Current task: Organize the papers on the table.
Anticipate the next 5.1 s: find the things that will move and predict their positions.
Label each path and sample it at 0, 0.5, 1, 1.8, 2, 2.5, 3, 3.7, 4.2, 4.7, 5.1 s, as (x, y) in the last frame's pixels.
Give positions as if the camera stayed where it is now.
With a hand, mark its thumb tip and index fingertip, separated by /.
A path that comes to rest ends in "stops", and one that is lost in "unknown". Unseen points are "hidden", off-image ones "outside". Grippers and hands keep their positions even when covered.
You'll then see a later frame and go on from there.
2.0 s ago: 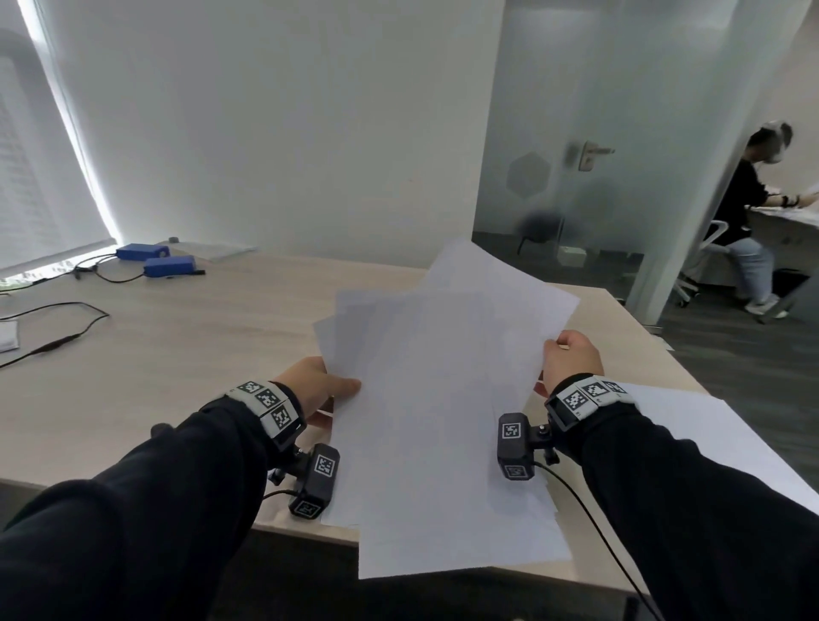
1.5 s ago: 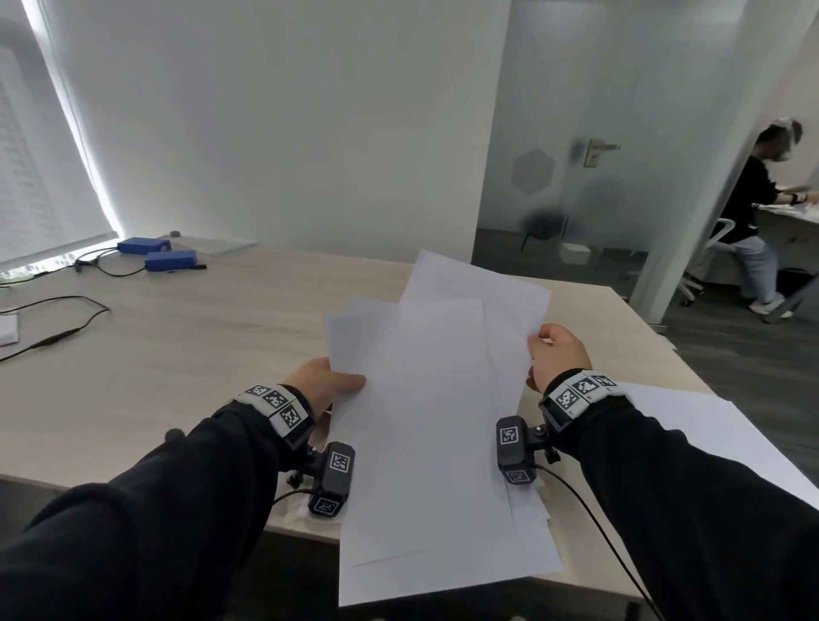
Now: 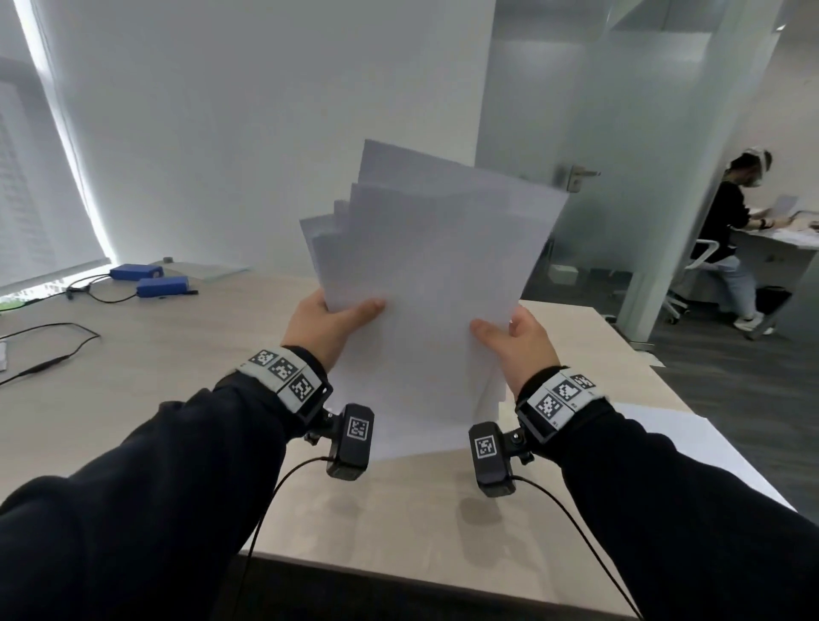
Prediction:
stack of white paper sheets: (422, 307) (424, 300) (423, 317) (425, 336) (430, 340) (446, 349) (644, 450) (710, 510) (766, 524) (642, 388) (504, 317)
stack of white paper sheets: (691, 444) (691, 444) (691, 444) (691, 444) (691, 444) (691, 444) (691, 444) (691, 444) outside (749, 419) (520, 317)
left hand: (382, 302)/(372, 294) (375, 311)/(367, 305) (375, 314)/(370, 308) (375, 326)/(368, 307) (380, 358)/(378, 342) (385, 365)/(397, 355) (580, 446)/(580, 435) (635, 472)/(617, 475) (685, 485)/(657, 478) (576, 410)/(571, 415) (445, 346)/(441, 330)
right hand: (476, 320)/(478, 306) (482, 306)/(483, 296) (481, 330)/(476, 319) (476, 324)/(482, 312) (477, 365)/(477, 339) (506, 382)/(502, 367) (734, 458)/(714, 439) (804, 522)/outside outside (746, 453)/(733, 434) (564, 387)/(561, 365)

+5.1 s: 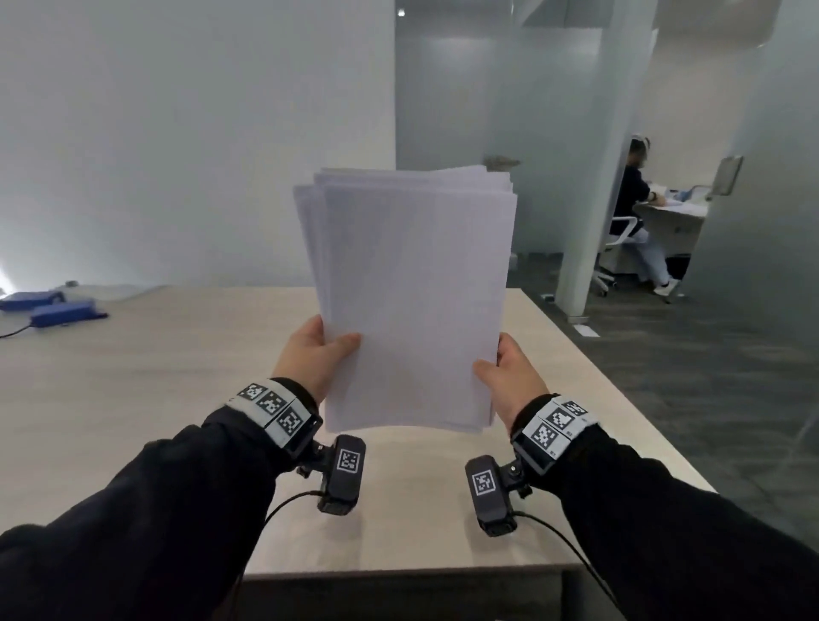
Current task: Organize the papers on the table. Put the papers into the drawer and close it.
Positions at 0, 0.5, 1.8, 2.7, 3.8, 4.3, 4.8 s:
stack of white paper sheets: (413, 305) (382, 331) (388, 336) (389, 344) (385, 350) (383, 360) (279, 370)
left hand: (359, 339)/(355, 324) (339, 325)/(323, 300) (301, 204)/(317, 237) (303, 233)/(326, 232) (353, 353)/(344, 346) (345, 364)/(334, 345) (215, 377)/(208, 352)
right hand: (477, 365)/(471, 344) (438, 326)/(439, 321) (468, 211)/(461, 251) (470, 227)/(449, 227) (419, 346)/(423, 356) (421, 358)/(418, 361) (320, 333)/(324, 347)

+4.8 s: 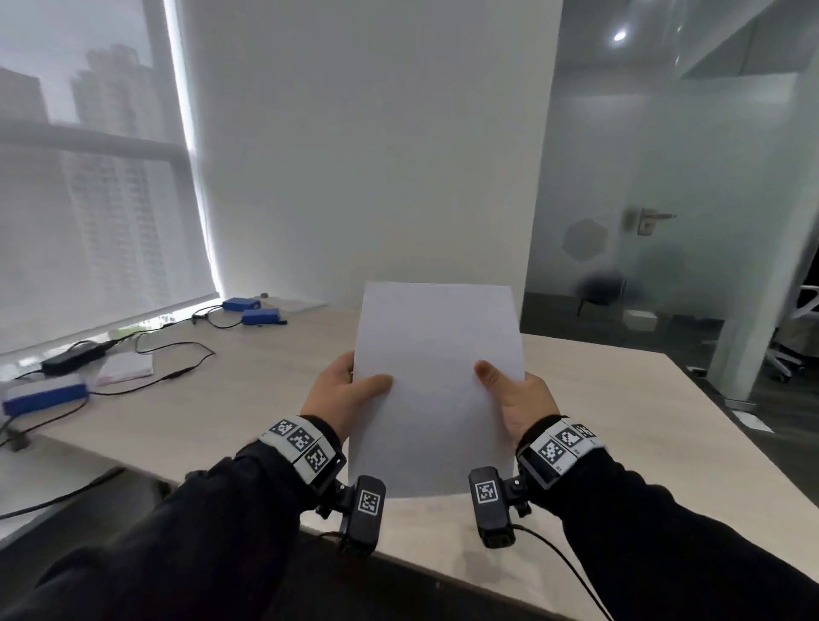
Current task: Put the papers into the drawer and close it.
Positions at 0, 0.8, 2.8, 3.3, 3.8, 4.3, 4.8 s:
stack of white paper sheets: (436, 387) outside outside outside outside outside outside
left hand: (391, 382)/(383, 362) outside outside outside outside outside outside
right hand: (476, 361)/(474, 375) (38, 420)/(62, 433) outside outside outside outside outside

